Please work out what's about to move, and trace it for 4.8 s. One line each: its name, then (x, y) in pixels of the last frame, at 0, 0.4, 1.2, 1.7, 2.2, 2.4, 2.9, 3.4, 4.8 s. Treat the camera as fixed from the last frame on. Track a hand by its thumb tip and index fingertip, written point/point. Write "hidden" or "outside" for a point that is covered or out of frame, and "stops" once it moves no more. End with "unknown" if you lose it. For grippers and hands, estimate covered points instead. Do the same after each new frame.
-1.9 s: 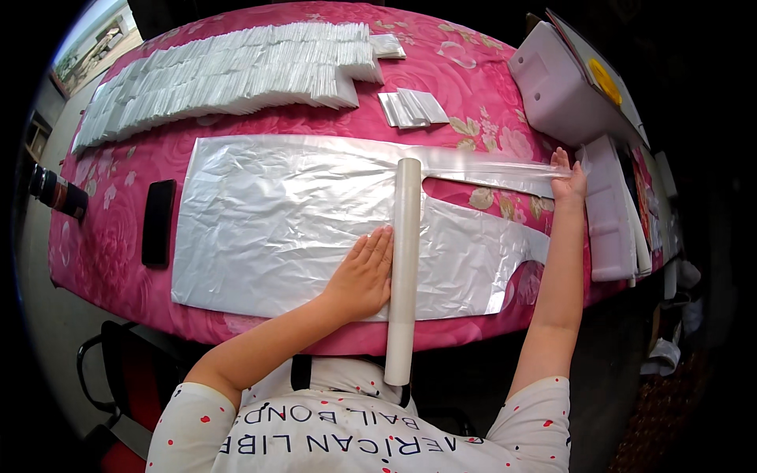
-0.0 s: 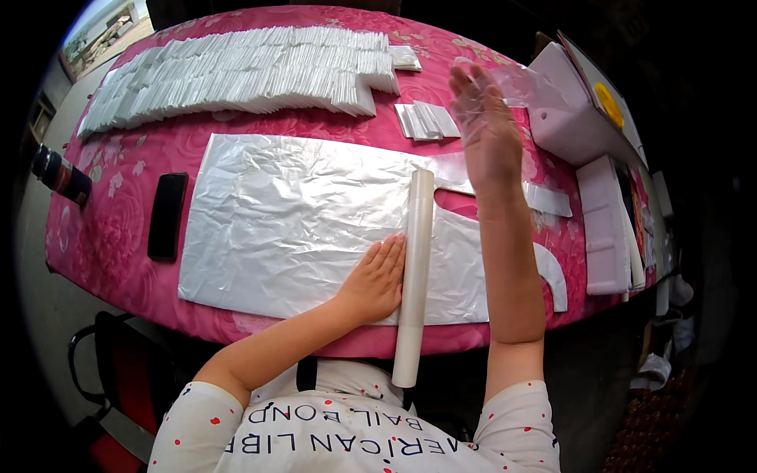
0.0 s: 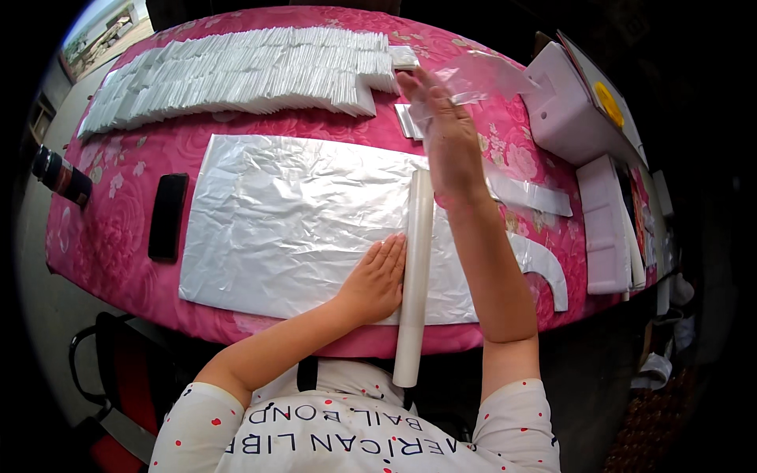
white plastic pipe: (415, 277) (415, 277) (415, 277) (409, 279) (337, 270) (316, 265) (223, 257) (208, 257) (287, 322)
thin translucent plastic apron: (343, 228) (333, 223) (336, 227) (327, 229) (319, 235) (305, 233) (229, 227) (217, 224) (311, 288)
left hand: (403, 286)/(405, 248) (408, 283)/(407, 245) (406, 177)/(409, 183) (375, 167)/(385, 168) (241, 244)/(252, 229) (193, 274)/(203, 258) (177, 320)/(180, 299) (221, 349)/(213, 313) (256, 381)/(276, 374)
right hand: (437, 92)/(414, 77) (240, 236)/(240, 204) (471, 195)/(471, 185) (406, 275)/(406, 239) (360, 286)/(348, 247) (332, 301)/(314, 257) (218, 255)/(210, 225) (204, 223)/(233, 172) (363, 212)/(367, 217)

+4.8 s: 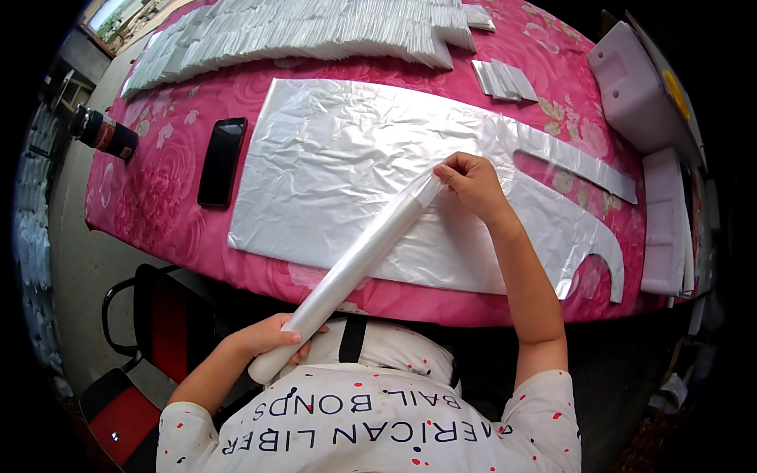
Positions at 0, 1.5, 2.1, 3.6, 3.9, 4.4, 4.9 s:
white plastic pipe: (345, 278) (389, 239) (389, 239) (522, 155) (432, 249) (419, 124) (418, 131)
thin translucent plastic apron: (376, 242) (408, 215) (406, 215) (414, 208) (406, 213) (404, 217) (403, 223)
left hand: (303, 339)/(324, 333) (184, 320)/(163, 281) unknown
right hand: (438, 167)/(441, 172) (454, 142)/(457, 147) (457, 142)/(460, 147) (526, 203)/(538, 172) (460, 258)/(448, 227) (432, 139)/(420, 110) (422, 268)/(399, 247)

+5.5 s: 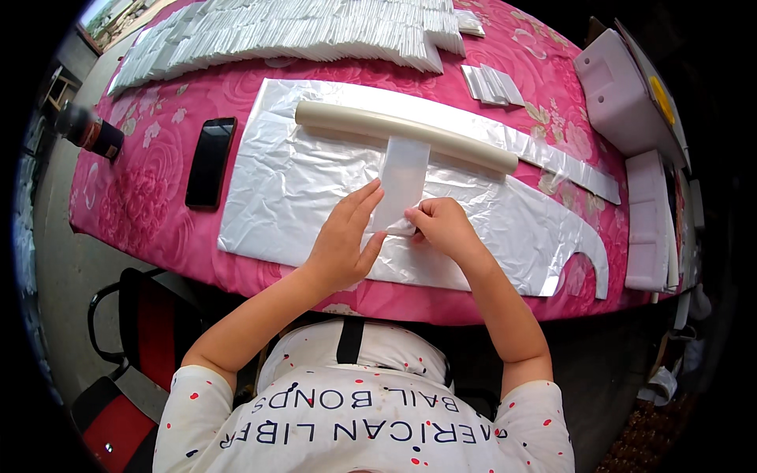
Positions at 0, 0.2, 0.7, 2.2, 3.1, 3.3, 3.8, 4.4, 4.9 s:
thin translucent plastic apron: (402, 189) (401, 189) (400, 185) (401, 200) (392, 193) (374, 199) (308, 303) (510, 91) hidden
small stack of folded white plastic aprons: (492, 85) (492, 85) (492, 85) (492, 85) (492, 85) (492, 85) (492, 85) (492, 85) (476, 90)
left hand: (384, 236)/(381, 190) (399, 259)/(399, 211) (389, 239)/(394, 197) (395, 227)/(390, 177) (365, 272)/(350, 224) (316, 311)/(327, 308) (311, 319)/(306, 311) (463, 109)/(446, 98) (481, 84)/(471, 88)
right hand: (408, 211)/(410, 225) (405, 213)/(411, 220) (416, 219)/(401, 192) (405, 210)/(416, 225) (395, 204)/(402, 180) (341, 214)/(352, 175) (311, 300)/(301, 281) (513, 93)/(514, 93) (479, 96)/(482, 94)

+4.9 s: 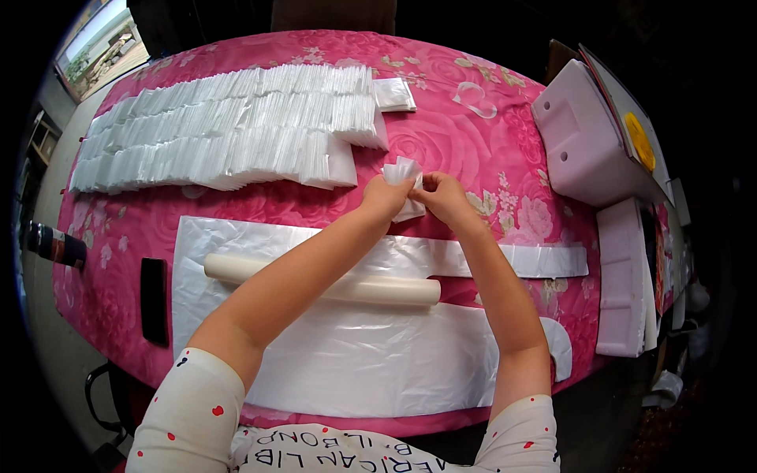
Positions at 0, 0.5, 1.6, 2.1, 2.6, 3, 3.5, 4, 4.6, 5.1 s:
white plastic pipe: (322, 283) (322, 283) (322, 283) (322, 283) (322, 283) (300, 276) (312, 344) (372, 360) (392, 363) (386, 349)
small stack of folded white plastic aprons: (405, 187) (354, 346) (328, 292) (357, 162) (350, 161) (353, 160) hidden hidden hidden hidden
thin translucent plastic apron: (343, 325) (343, 325) (343, 325) (343, 325) (343, 325) (343, 325) (343, 325) (348, 289) (350, 345) (331, 317)
left hand: (410, 177)/(402, 180) (372, 362)/(350, 310) (336, 284)/(334, 270) (338, 221)/(329, 197) (291, 271)/(289, 235) (270, 333)/(266, 301) (336, 389)/(323, 348) (389, 404)/(392, 365) (394, 394)/(399, 373) (206, 328)/(206, 309)
right hand: (410, 192)/(417, 184) (353, 353)/(370, 292) (341, 324)/(339, 297) (374, 189)/(377, 161) (354, 189)/(365, 153) (375, 263)/(386, 226) (356, 401)/(356, 369) (546, 325)/(555, 311) (387, 416)/(391, 404) (380, 433)/(399, 421)

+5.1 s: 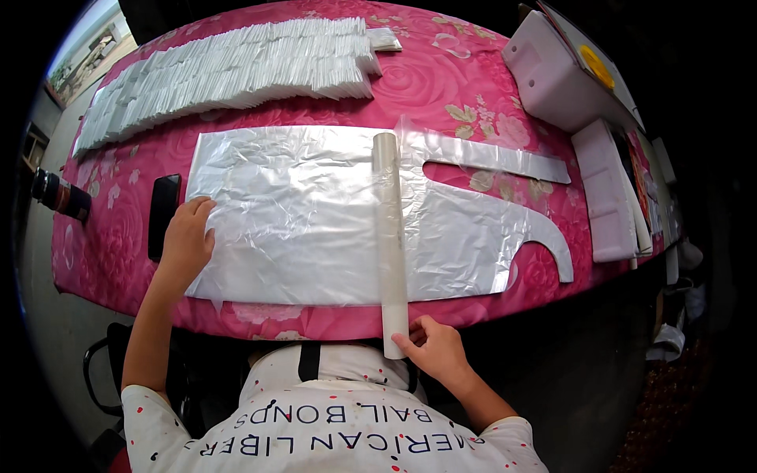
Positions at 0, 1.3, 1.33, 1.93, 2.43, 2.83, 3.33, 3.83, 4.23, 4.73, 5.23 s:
white plastic pipe: (392, 242) (402, 252) (402, 252) (402, 252) (405, 253) (377, 255) (373, 254) (369, 253) (371, 255) (309, 250) (246, 248)
thin translucent plastic apron: (337, 215) (336, 212) (336, 213) (323, 207) (298, 211) (276, 217) (274, 218) (278, 217) (285, 221) (273, 220) (234, 221)
left hand: (214, 231)/(217, 209) (385, 261)/(384, 222) (385, 262)/(384, 222) (391, 254)/(391, 221) (388, 266)/(396, 224) (251, 311)/(240, 272) (224, 335)/(229, 317) (247, 235)/(249, 225) (246, 194)/(244, 168) (237, 253)/(228, 212) (194, 330)/(187, 298)
right hand: (396, 338)/(413, 326) (499, 128)/(490, 118) (513, 127)/(504, 117) (245, 248)/(240, 214) (413, 272)/(409, 236) (361, 284)/(349, 243) (352, 281)/(338, 246) (347, 280)/(335, 245) (375, 297)/(373, 251) (284, 333)/(258, 287) (257, 254)/(239, 220)

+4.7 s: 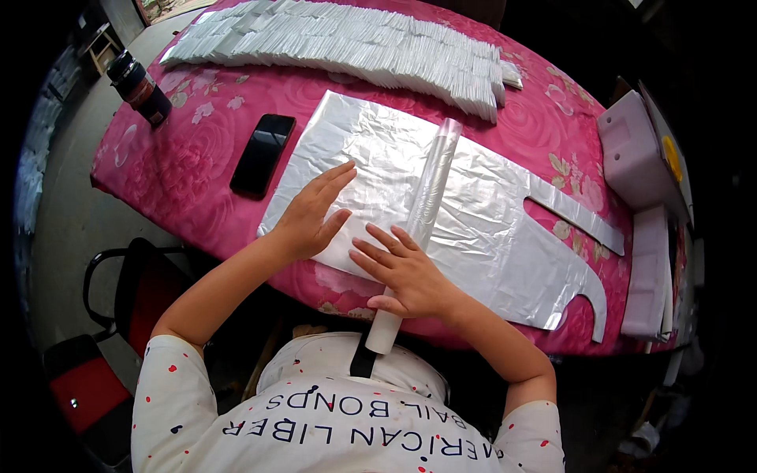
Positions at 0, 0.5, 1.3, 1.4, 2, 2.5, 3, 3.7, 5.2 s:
white plastic pipe: (415, 239) (346, 215) (328, 215) (344, 222) (357, 281) (356, 289) (374, 330) (419, 247) (451, 166)
thin translucent plastic apron: (402, 199) (347, 185) (337, 177) (356, 186) (396, 244) (396, 253) (472, 244) (437, 226) (431, 246)
left hand: (351, 215)/(354, 174) (264, 275)/(264, 240) (278, 310)/(319, 299) (308, 288)/(324, 280) (314, 317)/(335, 340) (319, 335)/(334, 338) (300, 342)/(306, 321) (396, 329)/(418, 281) (403, 328)/(430, 312)
right hand: (366, 309)/(353, 256) (362, 225)/(354, 186) (338, 152)/(331, 153) (346, 167)/(352, 165) (474, 180)/(466, 178) (453, 201)/(453, 204) (535, 196)/(532, 199) (487, 171)/(487, 168) (469, 186)/(462, 157)

